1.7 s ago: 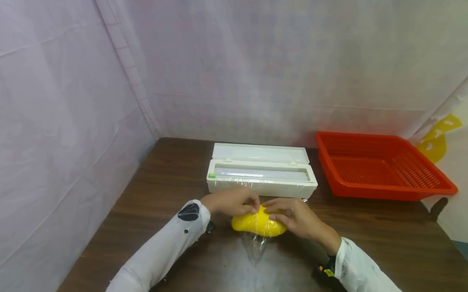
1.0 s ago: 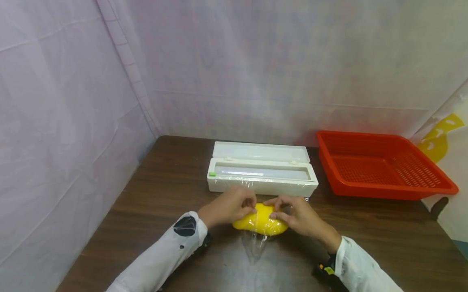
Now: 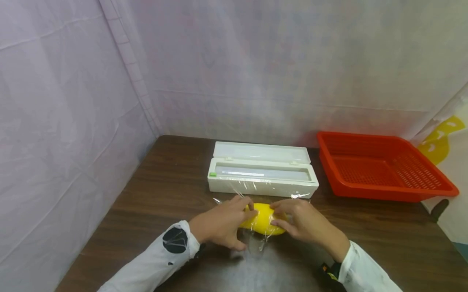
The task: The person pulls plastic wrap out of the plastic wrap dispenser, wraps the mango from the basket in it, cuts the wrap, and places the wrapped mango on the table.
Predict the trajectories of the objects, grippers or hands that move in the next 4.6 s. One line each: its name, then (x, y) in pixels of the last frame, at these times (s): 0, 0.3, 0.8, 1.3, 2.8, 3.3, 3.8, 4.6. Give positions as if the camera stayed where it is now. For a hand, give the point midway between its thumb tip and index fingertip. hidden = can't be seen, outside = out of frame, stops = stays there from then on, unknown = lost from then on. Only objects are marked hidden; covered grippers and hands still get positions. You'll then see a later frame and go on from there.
yellow mango: (263, 219) (264, 218) (263, 219) (262, 219) (265, 217) (267, 215) (267, 210) (266, 207)
clear plastic wrap sheet: (262, 213) (263, 210) (262, 208) (263, 205) (264, 202) (265, 199) (265, 196) (265, 194)
left hand: (251, 229) (252, 230) (255, 222) (255, 215) (255, 214) (256, 218) (253, 208) (256, 204)
right hand: (270, 219) (270, 223) (268, 219) (272, 220) (272, 216) (273, 213) (269, 214) (271, 209)

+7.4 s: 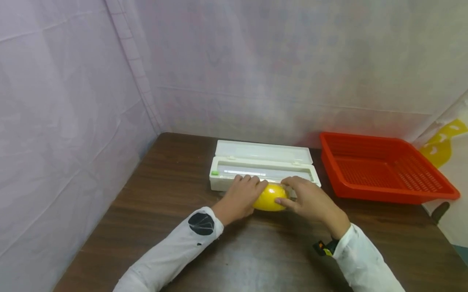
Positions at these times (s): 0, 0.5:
right hand: (275, 194) (266, 198)

